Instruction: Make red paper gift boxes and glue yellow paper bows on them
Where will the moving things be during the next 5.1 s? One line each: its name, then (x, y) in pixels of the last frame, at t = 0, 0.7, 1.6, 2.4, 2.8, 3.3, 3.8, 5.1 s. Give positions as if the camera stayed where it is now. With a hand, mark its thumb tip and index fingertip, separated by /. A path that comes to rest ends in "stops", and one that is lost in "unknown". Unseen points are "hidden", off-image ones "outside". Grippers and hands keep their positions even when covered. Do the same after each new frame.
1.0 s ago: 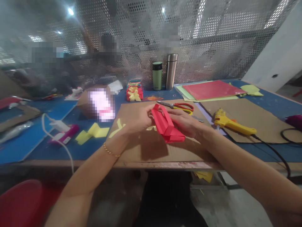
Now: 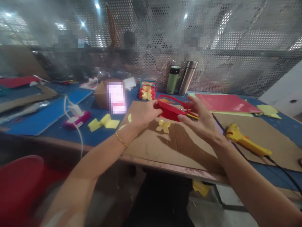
red paper gift box: (171, 109) (169, 117) (170, 110) (169, 122) (167, 120) (170, 112) (169, 114) (165, 114)
left hand: (161, 112)/(166, 106) (163, 117)/(166, 116) (171, 103)/(171, 99) (176, 112)/(171, 111) (168, 113)/(167, 109) (173, 105)/(175, 98) (172, 105)/(173, 100) (166, 105)/(170, 98)
right hand: (178, 117)/(185, 97) (175, 119)/(169, 106) (171, 120)/(180, 95) (178, 121)/(172, 106) (177, 117)/(173, 108) (181, 114)/(174, 105) (179, 116)/(173, 104) (218, 118)/(213, 109)

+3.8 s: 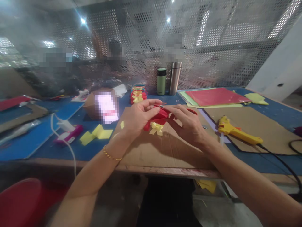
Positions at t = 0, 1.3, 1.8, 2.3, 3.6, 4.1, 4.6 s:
red paper gift box: (158, 117) (154, 118) (156, 117) (153, 113) (153, 115) stops
yellow hot glue gun: (236, 132) hidden (226, 128) (206, 105) (173, 113) (178, 112) (188, 110)
left hand: (160, 108)/(161, 103) (154, 109)/(157, 102) (153, 111)/(155, 103) (149, 107)/(149, 101) (149, 108)/(153, 100) (148, 108)/(153, 100) (146, 107)/(151, 100)
right hand: (168, 118)/(159, 108) (205, 115)/(199, 107) (226, 135)/(230, 134) (207, 112)/(207, 120) (180, 121)/(177, 117) (185, 120)/(180, 119) (196, 119)/(193, 116)

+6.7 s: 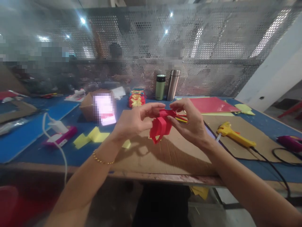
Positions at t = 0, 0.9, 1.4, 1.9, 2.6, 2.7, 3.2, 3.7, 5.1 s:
red paper gift box: (161, 125) (159, 126) (159, 126) (159, 124) (158, 127) (159, 127) (153, 120) (150, 117) (163, 113)
left hand: (155, 125)/(166, 107) (161, 118)/(162, 107) (161, 118)/(163, 107) (160, 117)/(160, 105) (159, 116)/(159, 107) (159, 116)/(159, 107) (149, 108)/(148, 103) (145, 108)/(142, 105) (151, 112)/(150, 107)
right hand: (167, 115)/(170, 110) (165, 118)/(168, 108) (164, 118)/(166, 109) (168, 116)/(169, 107) (168, 116)/(168, 109) (168, 116)/(168, 109) (169, 117)/(168, 112) (161, 127)/(157, 117) (172, 115)/(170, 114)

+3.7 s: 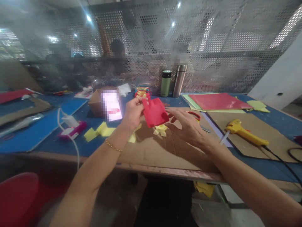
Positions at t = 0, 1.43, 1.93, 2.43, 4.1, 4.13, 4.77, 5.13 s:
red paper gift box: (155, 112) (168, 109) (164, 112) (160, 115) (150, 103) (150, 103) (154, 108) (152, 108)
left hand: (150, 103)/(147, 100) (156, 107)/(155, 103) (155, 117)/(156, 103) (154, 116)/(153, 106) (156, 106)/(150, 102) (156, 106)/(150, 102) (156, 109)/(153, 107) (156, 110)/(153, 108)
right hand: (166, 123)/(163, 112) (177, 111)/(175, 110) (172, 115)/(172, 115) (171, 117)/(167, 115) (165, 122)/(161, 105) (165, 123)/(162, 104) (162, 132)/(164, 105) (162, 131)/(163, 106)

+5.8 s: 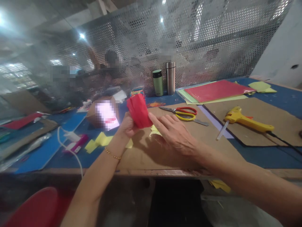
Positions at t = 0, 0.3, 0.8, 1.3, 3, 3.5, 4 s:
red paper gift box: (139, 111) (140, 112) (142, 113) (143, 114) (144, 113) (153, 118) (153, 119)
left hand: (144, 111)/(141, 110) (146, 113)/(143, 112) (149, 112)/(144, 111) (151, 114)/(147, 112) (152, 113)/(146, 111) (159, 122)/(155, 118) (158, 121)/(155, 117)
right hand: (154, 134)/(147, 115) (154, 134)/(146, 118) (154, 135)/(147, 113) (154, 132)/(146, 111) (158, 123)/(157, 122) (157, 122)/(162, 125) (157, 121)/(162, 126)

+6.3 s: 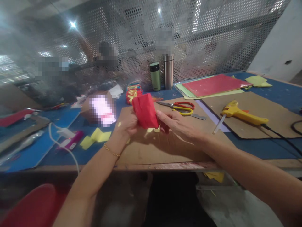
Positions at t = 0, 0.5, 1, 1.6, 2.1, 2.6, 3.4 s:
red paper gift box: (145, 112) (142, 108) (147, 114) (154, 120) (156, 108) stops
right hand: (153, 112)/(161, 130) (153, 114)/(159, 130) (161, 107)/(159, 108) (157, 112)/(161, 117) (167, 101)/(171, 105) (168, 98)/(172, 106) (167, 109)/(165, 112)

